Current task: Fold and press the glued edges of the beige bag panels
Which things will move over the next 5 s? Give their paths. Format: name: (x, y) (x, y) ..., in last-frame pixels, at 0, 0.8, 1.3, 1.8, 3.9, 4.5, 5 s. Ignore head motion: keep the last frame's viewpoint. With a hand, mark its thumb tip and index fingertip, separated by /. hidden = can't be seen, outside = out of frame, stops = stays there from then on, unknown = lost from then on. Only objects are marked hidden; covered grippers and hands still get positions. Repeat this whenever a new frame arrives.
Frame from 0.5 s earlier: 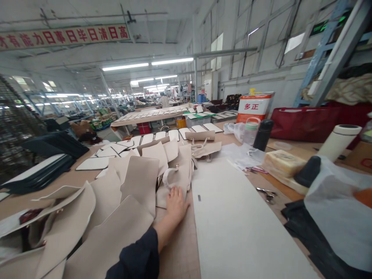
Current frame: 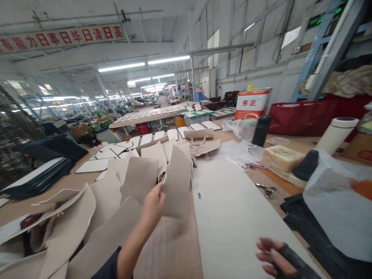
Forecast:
beige bag panel with handle: (176, 182) (192, 250) (190, 252) (191, 255) (208, 260) (209, 267) (210, 277)
left hand: (161, 193)/(166, 184) (202, 248)/(200, 244) (201, 245)/(194, 248) (199, 250)/(192, 258) (186, 236)/(179, 252) (190, 243)/(181, 253) (192, 247)/(181, 255)

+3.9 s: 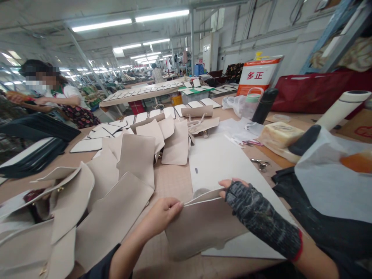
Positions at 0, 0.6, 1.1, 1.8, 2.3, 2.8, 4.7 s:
beige bag panel with handle: (205, 223) (205, 228) (206, 235) (210, 233) (210, 235) (208, 233) (213, 245)
left hand: (183, 204)/(177, 217) (188, 210)/(179, 218) (189, 213)/(179, 219) (187, 214)/(192, 205) (187, 219)/(197, 216) (196, 219)/(199, 227) (212, 220)/(213, 228)
right hand: (229, 198)/(220, 193) (211, 212)/(199, 206) unknown

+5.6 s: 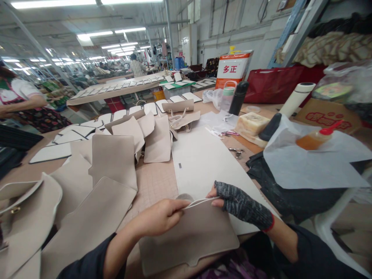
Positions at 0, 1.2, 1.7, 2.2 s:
beige bag panel with handle: (189, 232) (188, 238) (191, 241) (190, 243)
left hand: (185, 213)/(194, 215) (191, 211)/(193, 217) (183, 216)/(189, 220) (181, 219)/(183, 229)

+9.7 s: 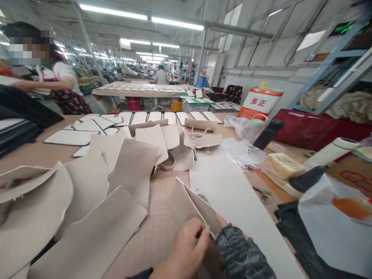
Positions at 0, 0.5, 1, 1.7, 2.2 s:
beige bag panel with handle: (195, 217) (208, 234) (214, 232) (214, 233) (211, 231)
left hand: (206, 228)/(206, 242) (184, 200)/(186, 198) (191, 217)/(195, 214) (207, 216)/(209, 218) (218, 217)/(219, 217)
right hand: (218, 233)/(210, 218) (235, 228)/(222, 214) (241, 218)/(235, 216) (240, 224)/(236, 212) (243, 220)/(237, 218)

